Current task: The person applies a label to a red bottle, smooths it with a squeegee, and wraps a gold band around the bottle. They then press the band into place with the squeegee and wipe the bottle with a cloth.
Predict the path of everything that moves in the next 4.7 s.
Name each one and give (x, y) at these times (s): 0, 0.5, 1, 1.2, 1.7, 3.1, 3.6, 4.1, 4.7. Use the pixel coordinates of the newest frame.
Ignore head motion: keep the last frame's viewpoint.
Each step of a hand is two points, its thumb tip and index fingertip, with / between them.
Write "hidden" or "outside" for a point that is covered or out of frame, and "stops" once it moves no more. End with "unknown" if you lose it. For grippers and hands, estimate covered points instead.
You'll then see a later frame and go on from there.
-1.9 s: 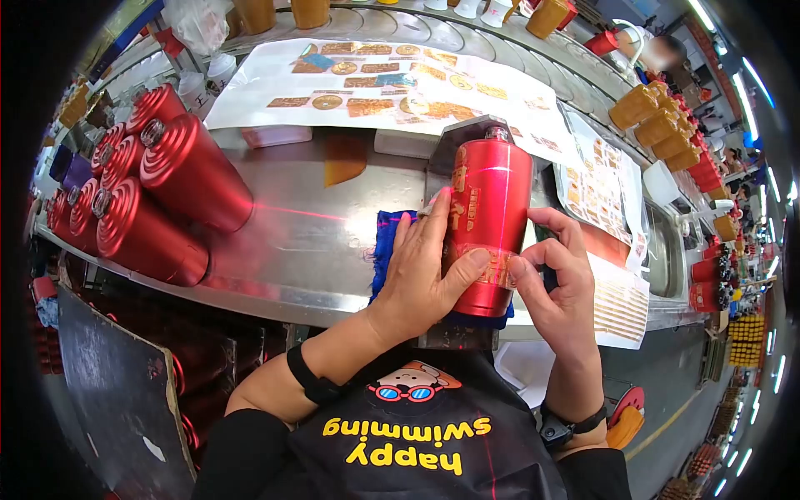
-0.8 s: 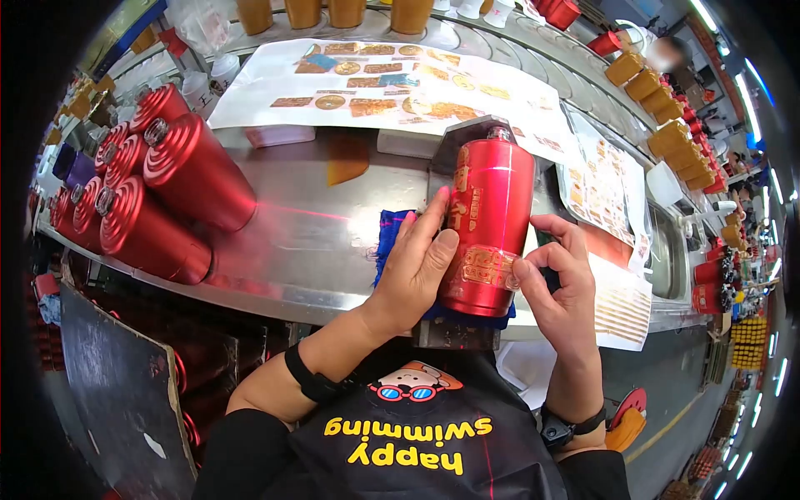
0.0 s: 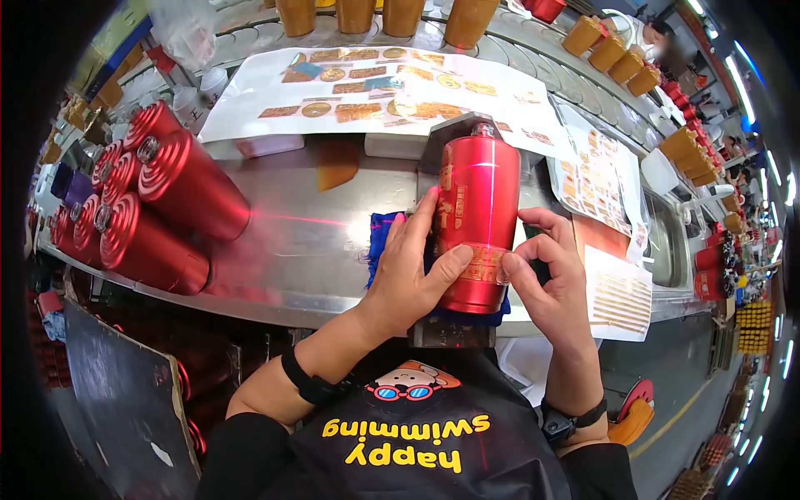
green squeegee: (539, 267) (521, 263) (541, 283) (539, 302) (527, 312) (531, 309) (526, 315) (525, 314) (545, 306)
gold patterned label: (481, 264) (475, 263) (491, 263) (500, 264) stops
left hand: (467, 250)/(431, 192) (469, 251)/(429, 191) (456, 308)/(437, 206) (463, 309)/(439, 212) (466, 314)/(472, 256) (475, 312)/(475, 284) (483, 325)/(493, 300) (475, 321)/(480, 297) (476, 296)/(480, 281)
right hand: (508, 260)/(515, 262) (522, 253)/(529, 227) (532, 281)/(540, 265) (537, 292)/(538, 274) (522, 304)/(519, 285) (527, 299)/(524, 282) (523, 306)/(521, 288) (522, 303)/(520, 286) (542, 303)/(541, 284)

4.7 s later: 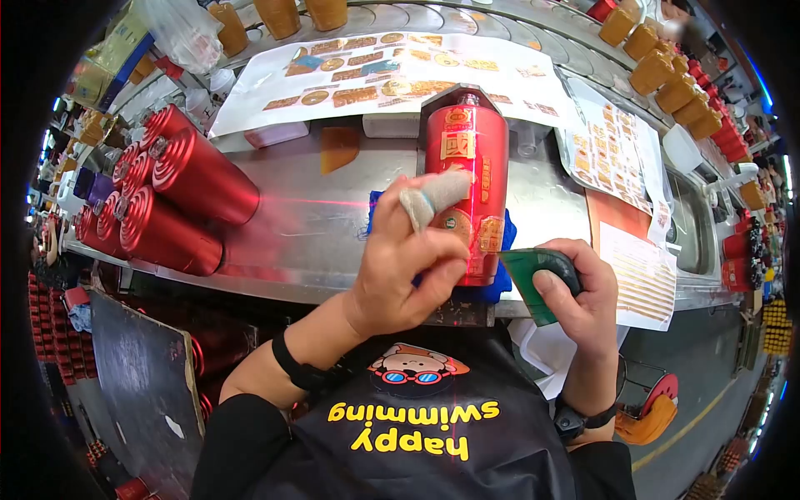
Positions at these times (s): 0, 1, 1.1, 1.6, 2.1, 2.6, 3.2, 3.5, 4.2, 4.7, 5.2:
green squeegee: (539, 280) hidden hidden (538, 287) (516, 290) (524, 286) (516, 293) (516, 294) (540, 268) hidden hidden
left hand: (459, 267)/(462, 251) (441, 243)/(424, 197) (441, 244)/(422, 197) (442, 254)/(429, 207) (461, 250)/(462, 217) (449, 263)/(451, 245) (456, 283)/(478, 271) (457, 282)/(478, 274) (450, 275)/(444, 214) (450, 285)/(422, 191) (432, 254)/(416, 184)
right hand: (535, 277)/(534, 257) (511, 301)/(476, 269) (512, 303)/(477, 274) (536, 278)/(529, 244) (518, 277)/(511, 244) (523, 274)/(514, 239) (514, 282)/(507, 247) (513, 283)/(509, 247) (540, 274)/(537, 233) (494, 294)/(496, 240) (493, 290)/(491, 240)

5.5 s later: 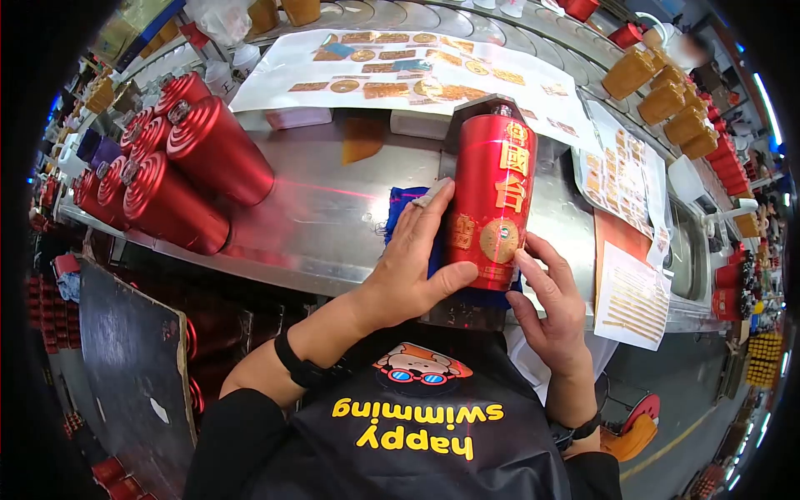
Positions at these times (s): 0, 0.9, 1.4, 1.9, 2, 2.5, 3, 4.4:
green squeegee: hidden hidden hidden (554, 289) (549, 297) (554, 284) (544, 273) (527, 273)
left hand: (473, 272)/(446, 185) (470, 274)/(444, 182) (466, 276)/(445, 187) (447, 264)/(443, 188) (448, 263)/(446, 189) (478, 285)/(500, 275) (471, 286)/(499, 283) (492, 242)/(514, 200)
right hand: (510, 296)/(516, 252) (508, 295)/(516, 251) (503, 293)/(521, 248) (546, 288)/(554, 246) (547, 287)/(547, 254) (549, 281)/(550, 256) (519, 270)/(531, 259) (499, 275)/(519, 260)

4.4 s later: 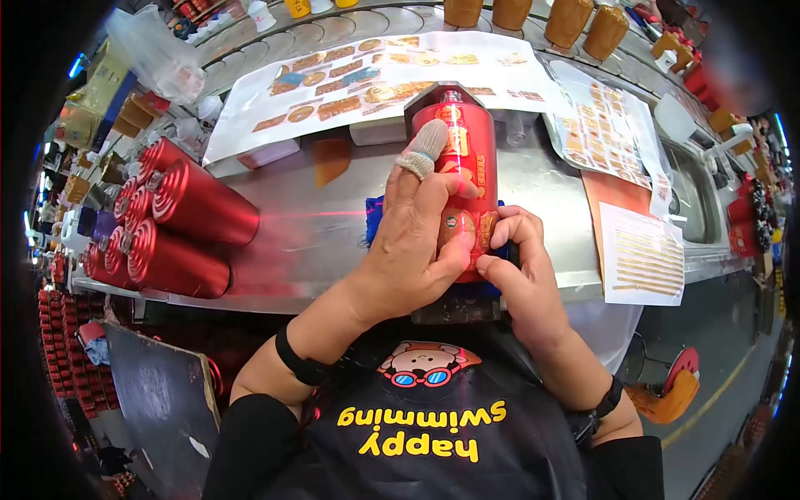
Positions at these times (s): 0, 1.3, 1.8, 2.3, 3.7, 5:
green squeegee: (506, 256) (522, 261) (513, 289) (508, 287) (534, 249) (514, 192)
gold patterned label: (486, 230) (477, 230) (480, 232) (481, 233) (468, 232) (467, 231)
left hand: (457, 233)/(467, 186) (440, 246)/(448, 190) (450, 256)/(449, 188) (454, 259)/(440, 188) (458, 243)/(409, 153) (440, 241)/(413, 151)
right hand: (477, 264)/(495, 244) (510, 262)/(523, 239) (515, 282)/(510, 252) (507, 278)/(501, 249) (530, 239)/(532, 211) (509, 196)/(489, 164)

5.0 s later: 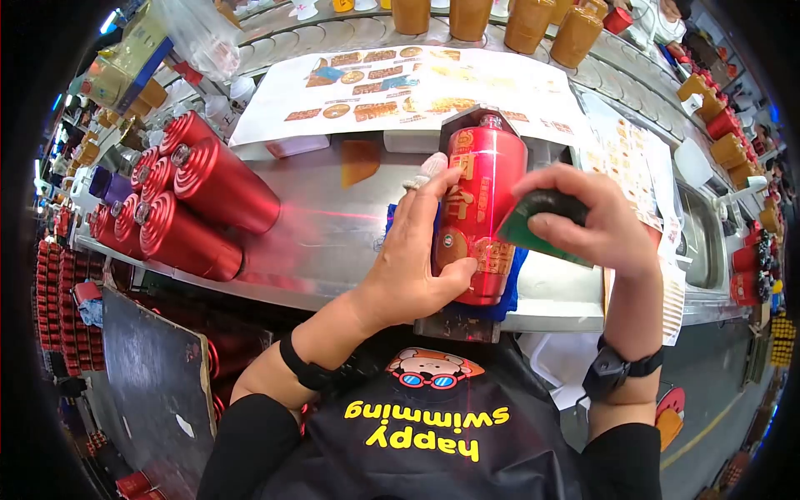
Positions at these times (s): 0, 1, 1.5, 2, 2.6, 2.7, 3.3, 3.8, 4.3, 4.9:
green squeegee: (542, 225) (540, 282) (551, 276) (542, 284) (533, 297) (533, 301) (532, 302) (542, 271) (544, 274) (547, 254)
gold patterned label: (492, 255) (490, 255) (493, 256) (470, 252) (473, 253) (474, 253) (475, 252) (476, 253) (481, 255) (488, 255)
left hand: (464, 260)/(452, 170) (454, 247)/(473, 202) (464, 289)/(493, 217) (465, 310)/(436, 206) (467, 311)/(441, 206) (468, 310)/(444, 206) (469, 310)/(444, 207) (470, 309)/(442, 208) (470, 274)/(473, 198) (460, 298)/(450, 208)
right hand: (537, 228)/(522, 195) (539, 275)/(544, 245) (553, 265)/(557, 242) (542, 271)/(544, 251) (536, 284)/(539, 263) (535, 287)/(539, 267) (532, 289)/(536, 270) (541, 257)/(544, 236) (549, 262)/(551, 231) (512, 265)/(518, 266)

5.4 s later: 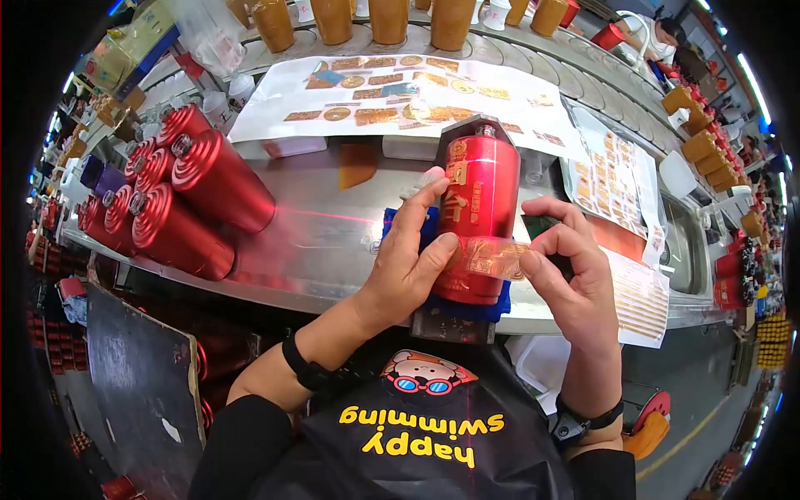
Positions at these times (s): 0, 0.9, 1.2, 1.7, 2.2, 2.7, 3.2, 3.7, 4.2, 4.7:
green squeegee: (546, 247) (541, 253) (540, 252) (540, 253) (538, 256) (537, 255) (552, 255) (529, 267) (501, 278) (548, 223)
gold patterned label: (495, 259) (494, 258) (492, 259) (490, 257) (489, 259) (488, 258) (490, 258) (479, 256) stops
left hand: (451, 238)/(441, 181) (469, 237)/(449, 175) (471, 234)/(445, 173) (481, 245)/(449, 171) (479, 246)/(448, 172) unknown
right hand: (521, 259)/(528, 263) (522, 262)/(527, 267) (519, 261)/(524, 267) (521, 262)/(524, 267) (516, 260)/(520, 265) (512, 258)/(516, 262) (546, 244)/(550, 219) (537, 253)/(536, 234) (517, 285)/(523, 262) (520, 244)/(521, 221)

